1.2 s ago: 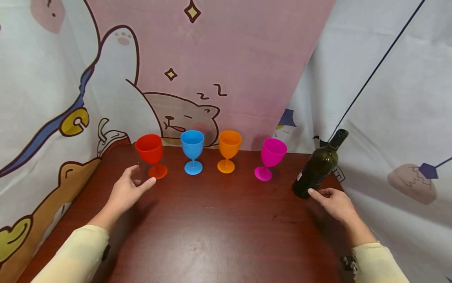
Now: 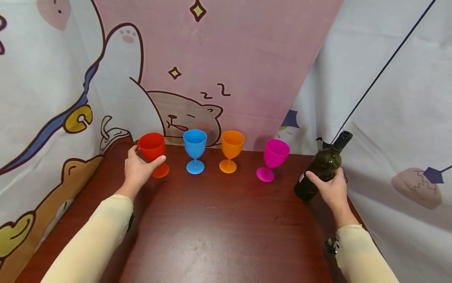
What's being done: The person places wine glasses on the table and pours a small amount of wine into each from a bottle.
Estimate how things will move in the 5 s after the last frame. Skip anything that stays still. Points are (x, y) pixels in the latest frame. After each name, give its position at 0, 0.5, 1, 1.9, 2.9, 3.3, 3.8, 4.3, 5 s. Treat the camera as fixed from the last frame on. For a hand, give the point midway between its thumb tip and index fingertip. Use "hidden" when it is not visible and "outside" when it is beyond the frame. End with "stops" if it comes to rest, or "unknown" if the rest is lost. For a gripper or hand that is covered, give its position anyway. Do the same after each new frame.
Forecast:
red plastic goblet: (154, 153) (154, 153) (155, 152) (164, 162) (192, 177) (200, 180) (206, 183) (209, 186) (210, 186)
left hand: (153, 151) (155, 149) (158, 148) (167, 157) (197, 171) (205, 175) (212, 178) (216, 180) (217, 182)

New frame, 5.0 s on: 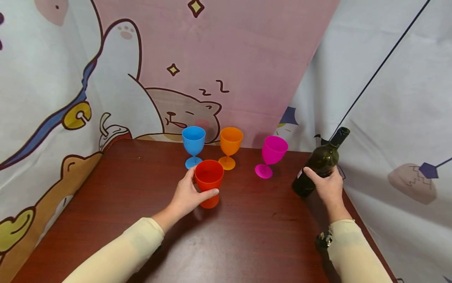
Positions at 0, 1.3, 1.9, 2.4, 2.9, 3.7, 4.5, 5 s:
dark green wine bottle: (320, 163) (282, 175) (268, 178) (270, 175) (273, 174) hidden (274, 171) (275, 171)
right hand: (319, 166) (288, 179) (276, 178) (275, 174) (275, 171) unknown

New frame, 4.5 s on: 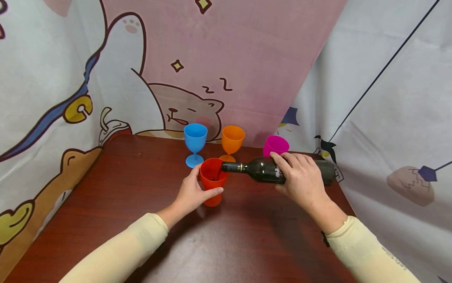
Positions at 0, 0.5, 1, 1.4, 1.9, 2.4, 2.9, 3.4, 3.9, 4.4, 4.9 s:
dark green wine bottle: (277, 171) (277, 170) (277, 170) (278, 171) (274, 172) (256, 173) (263, 166) (291, 163) (305, 170) (305, 175) (306, 177)

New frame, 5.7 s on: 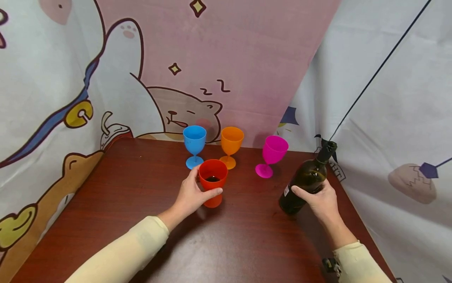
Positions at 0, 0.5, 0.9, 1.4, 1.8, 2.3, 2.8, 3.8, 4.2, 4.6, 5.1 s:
red plastic goblet: (213, 182) (193, 172) (169, 154) (162, 148) stops
blue plastic goblet: (194, 146) (194, 146) (194, 146) (194, 146) (194, 146) (194, 146) (196, 145) (195, 159) (196, 178) (198, 180) (200, 181)
dark green wine bottle: (307, 179) (307, 179) (308, 178) (308, 179) (308, 179) (308, 179) (308, 179) (308, 179) (308, 178) (300, 177) (269, 173)
left hand: (219, 177) (198, 166) (172, 148) (165, 142) (166, 147) (192, 156) (198, 140) (198, 148) (201, 169) (204, 171) (206, 171)
right hand: (306, 182) (307, 183) (307, 183) (307, 183) (307, 183) (307, 183) (307, 183) (307, 183) (307, 183) (299, 180) (276, 175)

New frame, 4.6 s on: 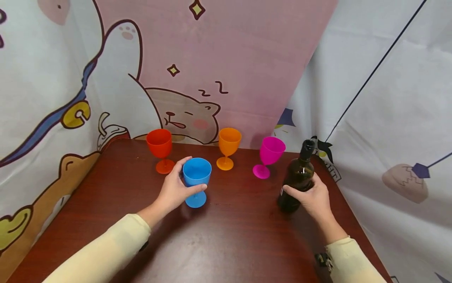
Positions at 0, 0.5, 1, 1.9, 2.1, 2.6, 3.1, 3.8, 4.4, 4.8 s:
dark green wine bottle: (297, 178) (267, 173) (254, 175) (255, 172) (257, 171) stops
right hand: (296, 180) (273, 175) (259, 174) (259, 172) stops

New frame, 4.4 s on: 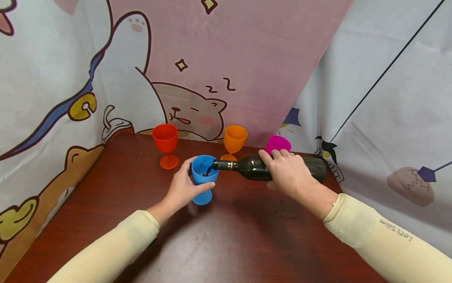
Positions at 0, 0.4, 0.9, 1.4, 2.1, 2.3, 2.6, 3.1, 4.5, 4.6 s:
blue plastic goblet: (204, 178) (204, 178) (205, 178) (205, 178) (205, 178) (205, 178) (206, 177) (206, 174) (203, 145) (203, 145)
dark green wine bottle: (267, 168) (267, 169) (245, 173) (254, 165) (311, 167) (316, 170) (318, 174) (319, 176) stops
left hand: (210, 171) (210, 171) (210, 171) (210, 171) (211, 171) (211, 171) (211, 170) (211, 166) (206, 136) (206, 136)
right hand: (270, 169) (269, 170) (254, 176) (253, 170) (309, 170) (315, 172) (316, 174) (318, 177) (319, 180) (320, 181)

